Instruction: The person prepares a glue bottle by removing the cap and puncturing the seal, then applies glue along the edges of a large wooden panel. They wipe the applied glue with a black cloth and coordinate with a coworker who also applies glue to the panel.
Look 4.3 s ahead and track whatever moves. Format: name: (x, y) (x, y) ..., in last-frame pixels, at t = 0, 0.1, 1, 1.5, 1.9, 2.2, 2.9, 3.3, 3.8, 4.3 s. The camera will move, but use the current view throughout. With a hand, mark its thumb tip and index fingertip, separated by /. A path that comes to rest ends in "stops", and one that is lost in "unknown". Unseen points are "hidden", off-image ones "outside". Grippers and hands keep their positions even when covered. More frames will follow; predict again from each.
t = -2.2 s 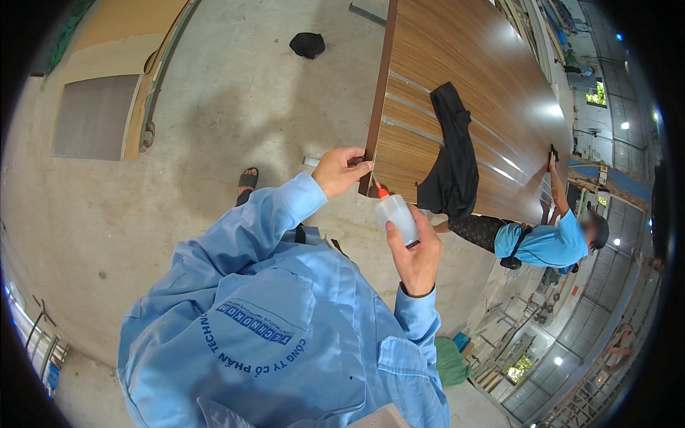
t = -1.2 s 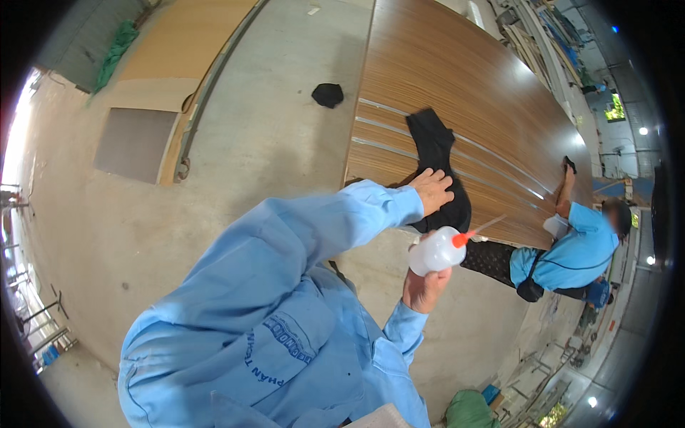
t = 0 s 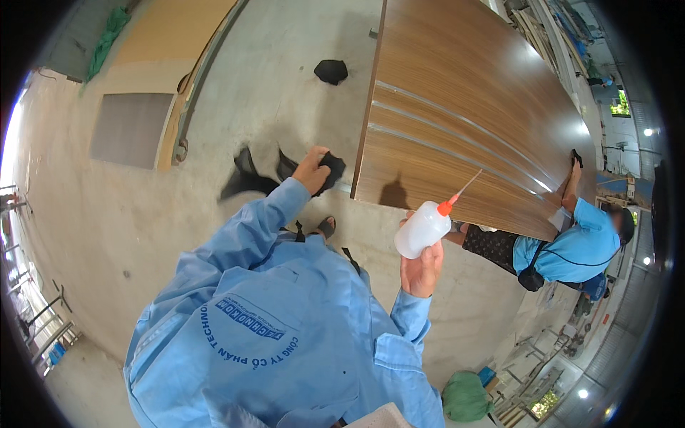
white glue bottle with red nozzle: (424, 229) (415, 228) (446, 156) stops
long black cloth: (305, 171) (333, 181) (378, 148) (344, 180) (339, 188) (440, 223) (432, 200) (441, 178) (340, 215) (283, 185)
left hand: (325, 170)/(330, 157) (336, 166)/(343, 146) (372, 137)/(376, 130) (258, 150)/(311, 153) (288, 203)/(316, 194) (345, 167)/(343, 155) (362, 176)/(363, 169) (326, 191)/(329, 187) (319, 184)/(350, 195) (283, 229)/(301, 215)
right hand: (430, 253)/(426, 212) (421, 251)/(419, 211) (433, 183)/(468, 183) (376, 131)/(372, 143) (400, 174)/(397, 175) (518, 204)/(504, 197) (456, 184)/(480, 182) (426, 161)/(464, 158) (358, 187)/(354, 177) (311, 155)/(320, 177)

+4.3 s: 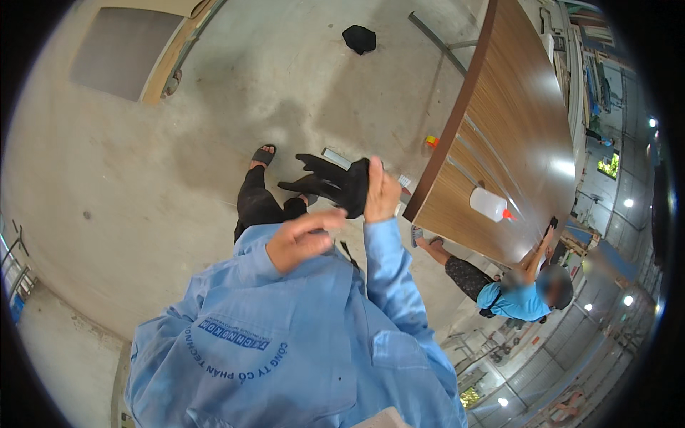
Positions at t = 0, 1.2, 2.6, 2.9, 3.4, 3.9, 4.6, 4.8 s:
white glue bottle with red nozzle: (489, 204) (489, 204) (450, 253) (414, 257) (406, 257) (405, 256) (392, 258) (384, 245)
long black cloth: (337, 184) (412, 169) (398, 198) (400, 197) (398, 200) (403, 175) (509, 121) (487, 107)
left hand: (332, 236)/(343, 217) (419, 194)/(419, 193) (406, 196)/(390, 205) (408, 200)/(391, 210) (405, 196)/(390, 208) (427, 145)/(426, 145) (494, 148)/(509, 154) (439, 159)/(455, 171)
right hand: (368, 155)/(363, 175) (443, 221)/(445, 215) (422, 250)/(447, 238) (389, 263)/(413, 244) (385, 267)/(405, 243) (381, 266)/(403, 242) (354, 264)/(386, 245) (347, 242)/(379, 231)

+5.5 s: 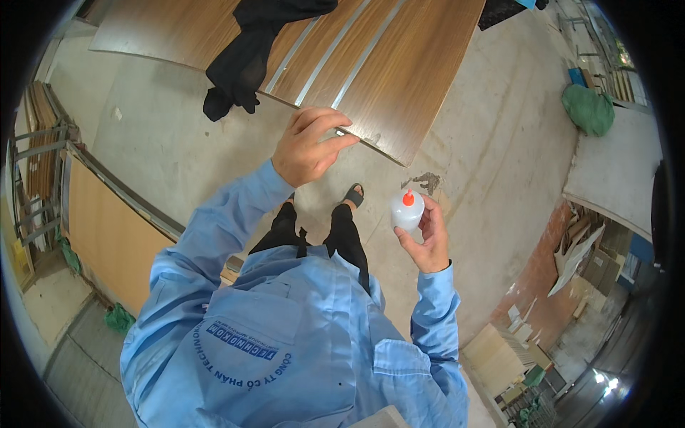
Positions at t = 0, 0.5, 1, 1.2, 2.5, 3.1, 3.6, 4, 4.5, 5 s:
white glue bottle with red nozzle: (407, 210) (416, 207) (434, 193) (436, 183) stops
left hand: (338, 146)/(354, 139) (331, 144)/(352, 136) (330, 148)/(356, 140) (330, 147)/(357, 139) (339, 144)/(359, 142) (341, 145)/(359, 142) (328, 147)/(343, 134) (347, 148)/(313, 121) (354, 142)/(322, 115) (356, 141)/(329, 116)
right hand: (395, 232)/(415, 196) (409, 229)/(416, 187) (426, 209)/(431, 171) (431, 199)/(437, 161) (439, 194)/(438, 158) (441, 193)/(439, 156) (440, 191)/(438, 154) (443, 194)/(442, 157) stops

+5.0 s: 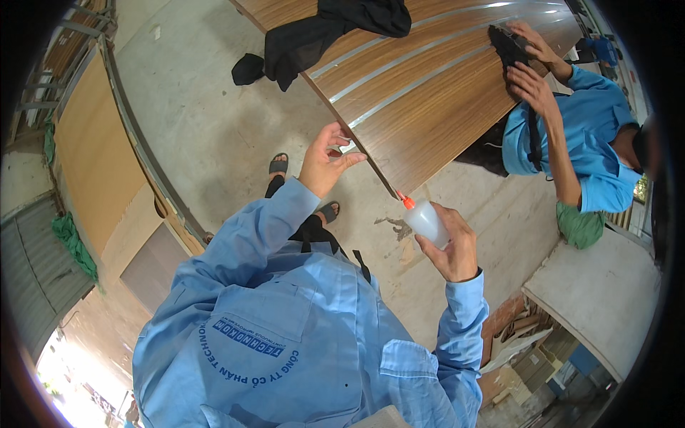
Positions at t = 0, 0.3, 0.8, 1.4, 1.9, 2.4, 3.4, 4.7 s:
white glue bottle with red nozzle: (425, 223) (425, 222) (422, 216) (472, 174) (467, 134) stops
long black cloth: (310, 37) (310, 37) (310, 37) (310, 37) outside (290, 121) (347, 124) (364, 150)
left hand: (363, 159)/(349, 126) (365, 157)/(349, 124) (365, 155)/(341, 117) (374, 159)/(333, 104) (346, 41)/(348, 11) (284, 164)/(288, 159) (293, 56)/(342, 44) (303, 51)/(350, 45)
right hand: (423, 239)/(435, 204) (426, 233)/(432, 205) (443, 220)/(419, 227) (432, 197)/(438, 178) (398, 177)/(383, 166) (268, 189)/(309, 182) (368, 117)/(363, 128) (384, 150)/(384, 149)

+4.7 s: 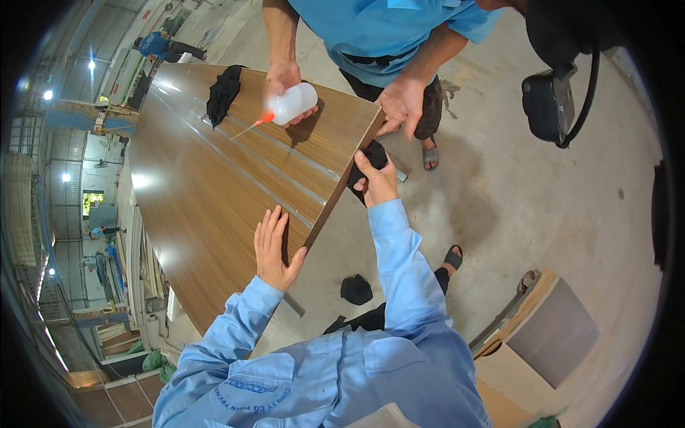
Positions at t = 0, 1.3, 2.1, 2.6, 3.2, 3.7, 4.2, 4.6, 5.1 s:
long black cloth: (369, 166) (367, 174) (394, 136) (387, 133) stops
left hand: (305, 250)/(285, 216) (300, 248)/(279, 214) (299, 250)/(278, 215) (293, 248)/(274, 213) (289, 246)/(277, 216) (277, 237)/(274, 234) (263, 221)/(308, 211) (284, 243)/(345, 218) (348, 292)/(369, 252)
right hand: (359, 150)/(362, 148) (372, 153)/(374, 147) (376, 148)/(370, 132) (380, 163)/(362, 156) (384, 154)/(356, 137) (420, 203)/(411, 218) (427, 247)/(425, 248) (348, 240)/(349, 237) (381, 252)/(382, 262)

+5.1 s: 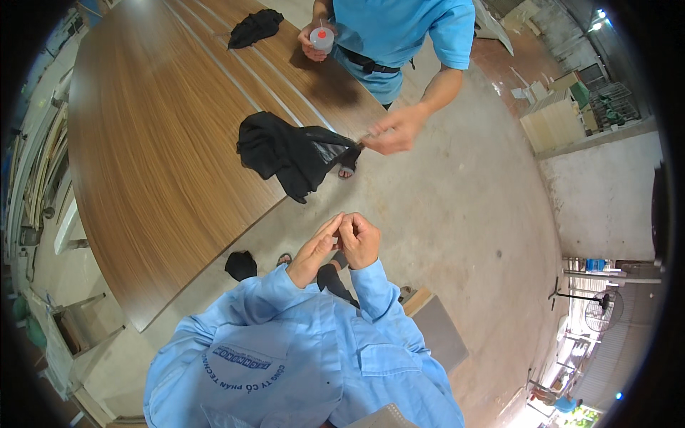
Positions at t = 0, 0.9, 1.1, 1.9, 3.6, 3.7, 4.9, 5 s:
long black cloth: (291, 152) (281, 148) (255, 165) (239, 174) stops
left hand: (331, 236)/(343, 211) (335, 172)/(339, 140) (290, 193)/(287, 152) (278, 200)/(270, 158) (283, 205)/(273, 164) (283, 205)/(273, 164) unknown
right hand: (345, 216)/(340, 225) (343, 232)/(339, 234) (350, 242)/(345, 245) (355, 252)/(350, 255) (346, 259)/(342, 261) stops

